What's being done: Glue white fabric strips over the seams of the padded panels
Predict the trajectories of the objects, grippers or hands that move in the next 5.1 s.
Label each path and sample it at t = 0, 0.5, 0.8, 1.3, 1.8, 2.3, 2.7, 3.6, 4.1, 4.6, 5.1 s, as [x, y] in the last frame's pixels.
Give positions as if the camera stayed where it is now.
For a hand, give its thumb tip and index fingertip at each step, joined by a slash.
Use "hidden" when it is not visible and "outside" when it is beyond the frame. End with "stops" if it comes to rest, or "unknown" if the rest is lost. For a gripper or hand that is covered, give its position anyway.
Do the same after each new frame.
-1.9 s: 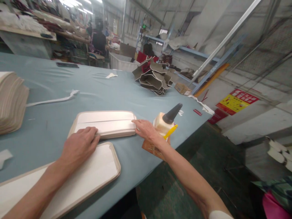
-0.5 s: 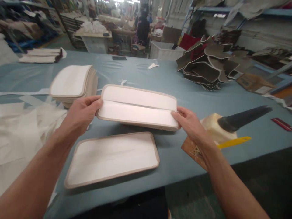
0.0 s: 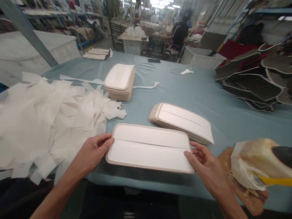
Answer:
white padded panel with beige border: [150, 148] [150, 152] [147, 151] [141, 151] stops
white fabric strip: hidden hidden hidden hidden [109, 108] [105, 103] [107, 138] [173, 167] [141, 164] [129, 154] [135, 155]
left hand: [117, 138]/[119, 137] [111, 141]/[115, 145] [105, 141]/[111, 144] [103, 140]/[109, 137] [103, 132]/[110, 128] [103, 121]/[100, 113] [106, 132]/[111, 123] [189, 215]/[194, 209] [117, 182]/[123, 178] [111, 162]/[114, 156] [111, 162]/[113, 157]
right hand: [185, 149]/[188, 143] [180, 154]/[183, 151] [180, 146]/[183, 144] [119, 115]/[122, 111] [112, 106]/[120, 112] [107, 97]/[123, 111] [95, 130]/[114, 146] [144, 145]/[159, 159] [123, 142]/[130, 151] [118, 139]/[125, 146] [120, 139]/[125, 145]

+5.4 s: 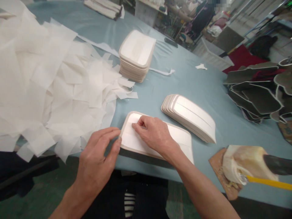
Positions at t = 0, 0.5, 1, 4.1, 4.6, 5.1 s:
white fabric strip: [157, 141] [160, 139] [163, 139] [160, 133] [157, 132] [160, 135]
left hand: [118, 140]/[121, 133] [128, 128]/[130, 125] [130, 126]/[128, 128] unknown
right hand: [135, 123]/[139, 130] [134, 123]/[137, 129] [137, 126]/[139, 127] [191, 140]/[193, 148] [191, 140]/[192, 144] [201, 146]/[196, 147]

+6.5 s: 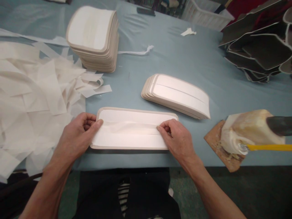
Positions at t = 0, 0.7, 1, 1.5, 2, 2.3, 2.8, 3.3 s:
white fabric strip: [130, 128] [141, 133] [140, 132] stops
left hand: [102, 122]/[97, 123] [135, 151]/[133, 125] [140, 152]/[133, 124] [131, 150]/[126, 125] [124, 147]/[106, 122] [123, 145]/[100, 122] [136, 155]/[136, 129] [124, 152]/[116, 127]
right hand: [160, 126]/[162, 130] [161, 124]/[163, 128] [159, 127]/[159, 128] [146, 155]/[147, 131] [163, 152]/[167, 130] [162, 152]/[168, 130] [134, 153]/[137, 126] [151, 153]/[156, 129]

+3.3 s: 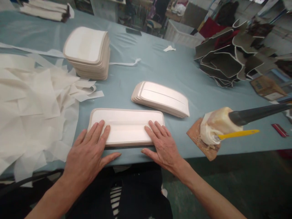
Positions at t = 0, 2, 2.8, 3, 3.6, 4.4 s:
left hand: [116, 149]/[109, 127] [130, 144]/[125, 115] [144, 140]/[151, 120] [148, 145]/[151, 122] [146, 142]/[151, 121] [150, 137]/[152, 119]
right hand: [141, 149]/[145, 127] [168, 120]/[166, 113] [150, 110]/[151, 115] [149, 110]/[151, 117] [148, 112]/[148, 117] [153, 114]/[150, 109]

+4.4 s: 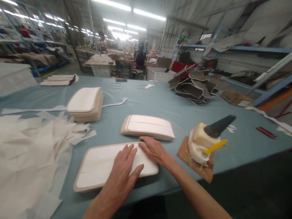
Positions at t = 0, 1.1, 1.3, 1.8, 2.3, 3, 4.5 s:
small stack of white padded panels: [150, 125] [149, 123] [149, 123] [115, 149] [109, 162] [110, 165] [116, 163]
left hand: [139, 168]/[138, 150] [140, 171]/[139, 154] [137, 171]/[138, 156] [82, 189]/[79, 173] [63, 188]/[74, 172] [81, 178]/[83, 165] [82, 174]/[85, 162]

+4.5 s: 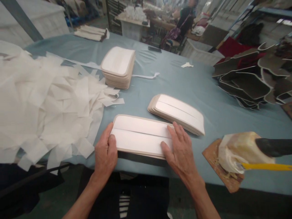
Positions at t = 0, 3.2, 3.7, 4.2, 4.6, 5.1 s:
yellow-handled glue brush: [264, 167] [284, 180] [288, 189] outside [191, 139] [135, 127]
right hand: [163, 142]/[166, 128] [285, 178]/[271, 173] [291, 191]/[273, 182] outside [190, 131]/[185, 135] [128, 120]/[132, 126]

